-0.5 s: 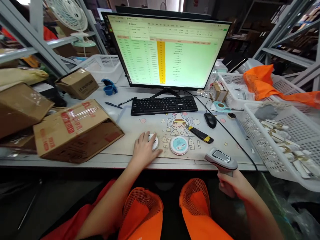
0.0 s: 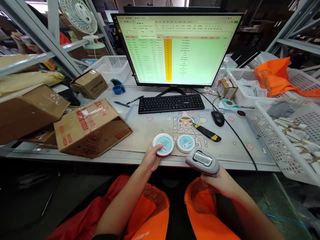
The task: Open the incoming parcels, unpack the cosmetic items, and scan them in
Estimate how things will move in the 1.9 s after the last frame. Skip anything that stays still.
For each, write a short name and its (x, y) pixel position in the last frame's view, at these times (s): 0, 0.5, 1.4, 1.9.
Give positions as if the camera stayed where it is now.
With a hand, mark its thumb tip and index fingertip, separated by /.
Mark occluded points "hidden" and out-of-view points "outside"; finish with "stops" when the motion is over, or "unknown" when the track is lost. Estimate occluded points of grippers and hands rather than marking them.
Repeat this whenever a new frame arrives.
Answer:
white round jar with teal label: (186, 143) (186, 143) (277, 178) hidden
white round jar with logo lid: (163, 145) (172, 146) (259, 168) hidden
gray barcode scanner: (203, 163) (224, 152) (250, 137) (250, 137)
left hand: (164, 143)/(163, 139) (174, 143)/(171, 142) unknown
right hand: (200, 178)/(194, 164) (220, 158)/(221, 151) (286, 219)/(298, 201) (261, 157)/(256, 140)

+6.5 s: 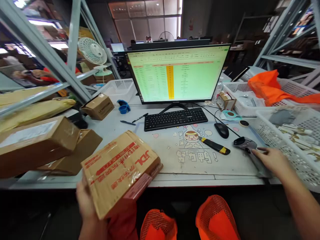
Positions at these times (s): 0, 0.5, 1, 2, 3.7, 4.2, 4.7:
cardboard box with red JDL print: (122, 173) (122, 176) (123, 165) hidden (105, 175) (132, 150) (133, 150)
black and yellow utility knife: (215, 145) (215, 145) (215, 145) (210, 142) (153, 141) (165, 117) (177, 138)
left hand: (94, 176)/(113, 157) (128, 202)/(115, 189) (122, 198)/(114, 197) unknown
right hand: (249, 147)/(254, 149) (189, 123)/(190, 118) (152, 138)/(147, 134) (213, 149)/(216, 144) (159, 143)/(150, 145) (167, 112)/(161, 119) (178, 143)/(179, 152)

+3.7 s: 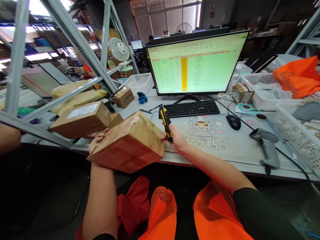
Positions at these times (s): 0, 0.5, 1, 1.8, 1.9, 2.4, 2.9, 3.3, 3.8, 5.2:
cardboard box with red JDL print: (130, 142) (149, 129) (149, 132) (145, 130) (141, 131) (129, 138) (153, 131) (153, 131) (153, 130) (156, 137)
black and yellow utility knife: (166, 123) (177, 104) (187, 123) (177, 135) (172, 136) (180, 136) (178, 110) (161, 120) (184, 115) hidden
right hand: (170, 122)/(163, 125) (179, 98)/(173, 105) (187, 126)/(187, 134) (178, 140)/(175, 132) (174, 142)/(172, 132) (180, 141)/(177, 132) (176, 115)/(173, 108) (158, 122)/(154, 120) (182, 115)/(188, 113) (151, 147)/(157, 144)

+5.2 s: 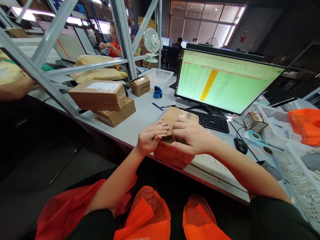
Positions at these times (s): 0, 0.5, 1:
left hand: (162, 137)/(168, 134) (151, 106)/(150, 108) (174, 147)/(162, 130)
right hand: (171, 144)/(174, 143) (191, 180)/(186, 163) (185, 135)/(193, 126)

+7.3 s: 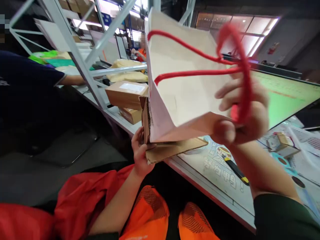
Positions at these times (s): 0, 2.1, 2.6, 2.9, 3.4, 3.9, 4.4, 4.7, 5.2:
gray barcode scanner: hidden hidden hidden hidden (317, 210) (317, 210) (295, 207) (279, 205) (285, 213)
cardboard box with red JDL print: (160, 140) (169, 137) (173, 129) (165, 112) (195, 118) stops
white paper bag with red handles: (187, 83) hidden (166, 126) (159, 108) (172, 104) stops
small white and gold bottle: hidden hidden hidden hidden (270, 173) (228, 149) (224, 150) (226, 153) (227, 154)
left hand: (159, 149)/(153, 147) (160, 148)/(156, 134) (156, 138)/(153, 137) (149, 126)/(151, 120) (220, 165)/(224, 165) (231, 146)/(233, 150) (235, 149)/(227, 147) (234, 156)/(229, 152) (235, 156)/(229, 155)

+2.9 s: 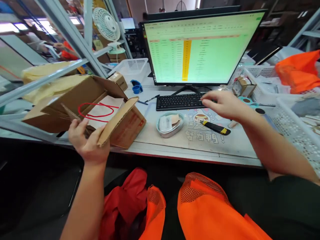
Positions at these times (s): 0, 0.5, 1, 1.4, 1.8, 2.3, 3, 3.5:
gray barcode scanner: hidden (273, 131) (273, 131) (261, 134) (248, 143) (254, 145) (250, 142) (267, 133)
cardboard box with red JDL print: (105, 115) (138, 105) stops
white paper bag with red handles: (102, 111) (115, 99) stops
small white and gold bottle: hidden (240, 117) (202, 115) (198, 118) (200, 119) (201, 120) (199, 121) (218, 137)
left hand: (108, 135)/(103, 128) (198, 134)/(201, 132) (203, 111)/(206, 113) (205, 113)/(200, 113) (207, 120)/(203, 117) (207, 119)/(203, 120) (203, 118)/(203, 119) (220, 145)/(218, 142)
right hand: (203, 102)/(201, 104) (237, 118)/(239, 116) (227, 119)/(227, 115) (257, 143)/(265, 145) (238, 156)/(237, 155) (246, 150)/(247, 153) (241, 148)/(244, 146) (221, 140)/(220, 132)

